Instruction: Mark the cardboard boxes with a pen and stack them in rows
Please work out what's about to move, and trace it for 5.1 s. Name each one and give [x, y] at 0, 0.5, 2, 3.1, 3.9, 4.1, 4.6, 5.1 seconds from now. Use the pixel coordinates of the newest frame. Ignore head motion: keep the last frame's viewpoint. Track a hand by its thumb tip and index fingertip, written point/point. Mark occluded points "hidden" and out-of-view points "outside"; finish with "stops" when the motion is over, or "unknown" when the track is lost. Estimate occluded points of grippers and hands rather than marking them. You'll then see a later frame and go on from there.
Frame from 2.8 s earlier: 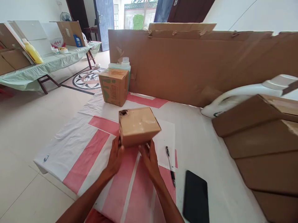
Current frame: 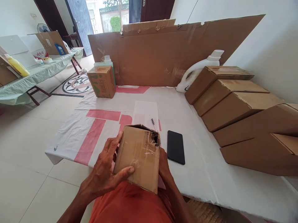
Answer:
small brown cardboard box with a torn corner: [138, 158] [142, 144] [140, 148] [148, 164] [146, 161] [146, 160] [147, 162] [138, 168]
clear pen with black grip: [154, 126] [154, 126] [156, 127] [211, 145] [163, 126] stops
black smartphone: [176, 147] [176, 147] [176, 147] [176, 147] [176, 147] [176, 144] [184, 145] [180, 169]
left hand: [131, 165]/[122, 132] [133, 130]/[128, 128] [152, 128]/[150, 125] [162, 158]/[157, 133] [157, 150]/[152, 130] [158, 149]/[152, 130] [158, 151]/[153, 131] [153, 151]/[151, 143]
right hand: [152, 142]/[149, 153] [156, 125]/[148, 121] [157, 134]/[158, 134] [176, 139]/[173, 146] [159, 137]/[163, 137] [173, 147]/[183, 147] [181, 144]/[177, 141] [206, 156]/[162, 158]

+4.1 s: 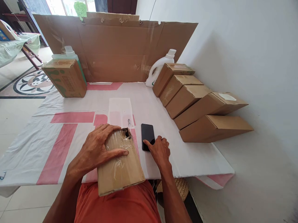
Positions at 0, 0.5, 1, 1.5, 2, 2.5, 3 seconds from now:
small brown cardboard box with a torn corner: [120, 163] [120, 165] [112, 174] [114, 173] [120, 166] [123, 163] [121, 157]
black smartphone: [148, 136] [153, 137] [146, 169] [151, 169] [151, 143] [150, 143] [152, 139]
left hand: [129, 150]/[123, 130] [129, 151]/[124, 131] [125, 152]/[122, 144] [127, 152]/[125, 140] [128, 154]/[123, 130] [89, 137]/[94, 123] [96, 161]/[102, 144]
right hand: [146, 139]/[153, 137] [150, 137]/[147, 134] [165, 151]/[128, 163] [166, 149]/[135, 159] [158, 136]/[156, 148] [155, 144]/[155, 145] [124, 174]/[123, 158]

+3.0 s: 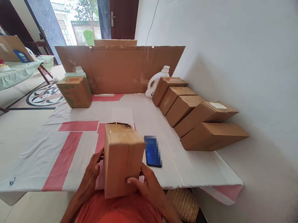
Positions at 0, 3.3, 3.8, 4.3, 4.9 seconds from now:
small brown cardboard box with a torn corner: [122, 160] hidden hidden hidden [201, 156]
cardboard box with green coconut print: [75, 92] [75, 92] [93, 109] [105, 136] [98, 140]
left hand: [100, 163]/[106, 149] [63, 97]/[74, 99] [85, 136]/[85, 129] unknown
right hand: [125, 177]/[125, 162] [90, 99]/[94, 100] [111, 126]/[111, 122] [120, 160]/[123, 148] [120, 150]/[119, 141]

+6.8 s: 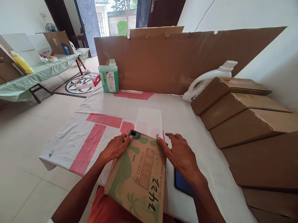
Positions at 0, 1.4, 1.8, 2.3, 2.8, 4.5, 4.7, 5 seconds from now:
cardboard box with green coconut print: [138, 176] [143, 169] [151, 170] [150, 173] [149, 174] [143, 198] [143, 197] [145, 187]
clear pen with black grip: [158, 137] [158, 138] [192, 143] [182, 146] [192, 123] [161, 140] stops
black smartphone: [183, 182] [183, 182] [183, 182] [183, 182] [183, 182] [151, 159] [147, 159] [163, 153]
left hand: [132, 135]/[129, 145] [135, 137]/[135, 134] [147, 149]/[145, 132] [147, 153]/[147, 133] [142, 149]/[139, 132] [141, 146]/[139, 142] [141, 144]/[139, 144] [140, 149]/[138, 139]
right hand: [157, 137]/[158, 139] [165, 152]/[166, 156] [168, 136]/[165, 135] [157, 139]/[155, 141] [173, 125]/[176, 127] [159, 143]/[137, 150] [153, 145]/[135, 151] [174, 141]/[151, 145]

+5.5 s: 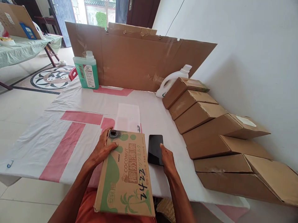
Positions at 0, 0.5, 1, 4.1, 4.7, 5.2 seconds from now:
small brown cardboard box with a torn corner: [244, 177] [244, 177] [244, 177] [196, 144] [116, 133] [108, 132]
cardboard box with green coconut print: [125, 173] [128, 173] [110, 162] [84, 78] stops
left hand: [117, 142]/[112, 128] [98, 147]/[100, 138] [66, 171]/[90, 155] [160, 150]/[151, 130] [99, 138]/[102, 133] [87, 145]/[97, 137]
right hand: [160, 143]/[163, 154] [159, 155]/[162, 151] [122, 185]/[127, 154] [184, 163]/[177, 153] [127, 149]/[127, 141] [124, 146]/[122, 139]

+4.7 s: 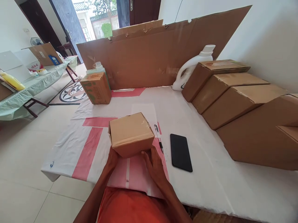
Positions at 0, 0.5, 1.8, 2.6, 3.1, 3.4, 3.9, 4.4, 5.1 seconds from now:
small brown cardboard box with a torn corner: [131, 135] [123, 135] [123, 172] [132, 159] [129, 167] [138, 180] [137, 194] [136, 192] [144, 197]
clear pen with black grip: [159, 138] [159, 138] [159, 138] [159, 138] [160, 136] [196, 146] [207, 183] [225, 171] [154, 148]
left hand: [115, 141]/[119, 136] [105, 149]/[114, 141] [108, 147]/[115, 141] [135, 134]/[132, 135] [138, 142]/[136, 138] [155, 178]/[143, 143] [158, 182]/[146, 153] [156, 179]/[144, 151] [152, 181]/[149, 165]
right hand: [144, 152]/[144, 143] [140, 149]/[138, 142] [155, 177]/[157, 183] [164, 147]/[165, 152] [160, 138]/[161, 141] [182, 138]/[173, 135] [162, 165]/[158, 163] [186, 156]/[185, 163] [158, 149]/[163, 148]

